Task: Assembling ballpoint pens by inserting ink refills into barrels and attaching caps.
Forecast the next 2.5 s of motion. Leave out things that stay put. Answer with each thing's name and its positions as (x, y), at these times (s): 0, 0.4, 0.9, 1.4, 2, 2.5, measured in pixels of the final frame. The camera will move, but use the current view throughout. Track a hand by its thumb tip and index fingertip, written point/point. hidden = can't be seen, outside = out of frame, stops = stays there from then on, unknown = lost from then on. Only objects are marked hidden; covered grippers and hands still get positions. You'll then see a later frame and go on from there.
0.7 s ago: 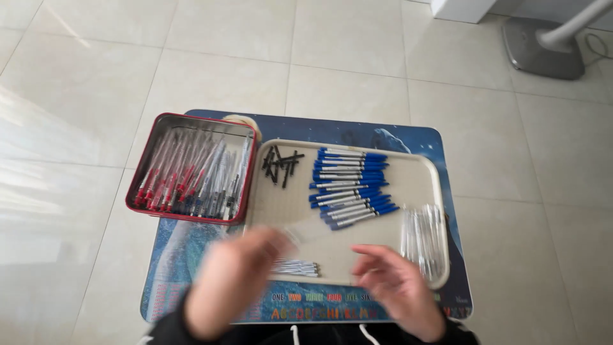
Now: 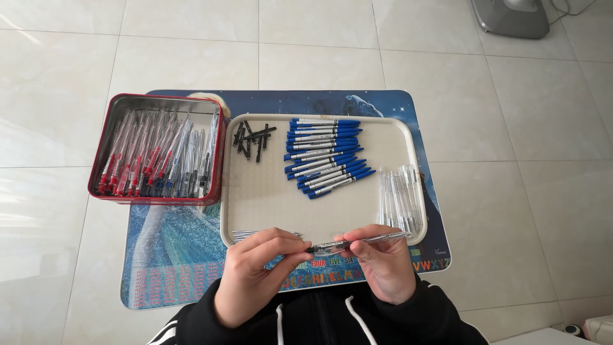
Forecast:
clear pen barrel: (369, 241) (369, 240) (366, 228) (376, 210) (350, 212) (416, 197)
black pen cap: (324, 247) (326, 243) (315, 232) (241, 166) stops
thin ink refill: hidden hidden hidden (369, 210) (321, 217) (274, 227)
left hand: (312, 257)/(307, 249) (309, 248)/(303, 251) (312, 255)/(303, 213) (238, 184)/(243, 172) (308, 225)/(315, 211) (257, 234)/(265, 234)
right hand: (353, 246)/(347, 236) (348, 246)/(344, 236) (361, 229)/(354, 223) (374, 209)/(362, 203) (337, 216)/(334, 209) (413, 207)/(417, 191)

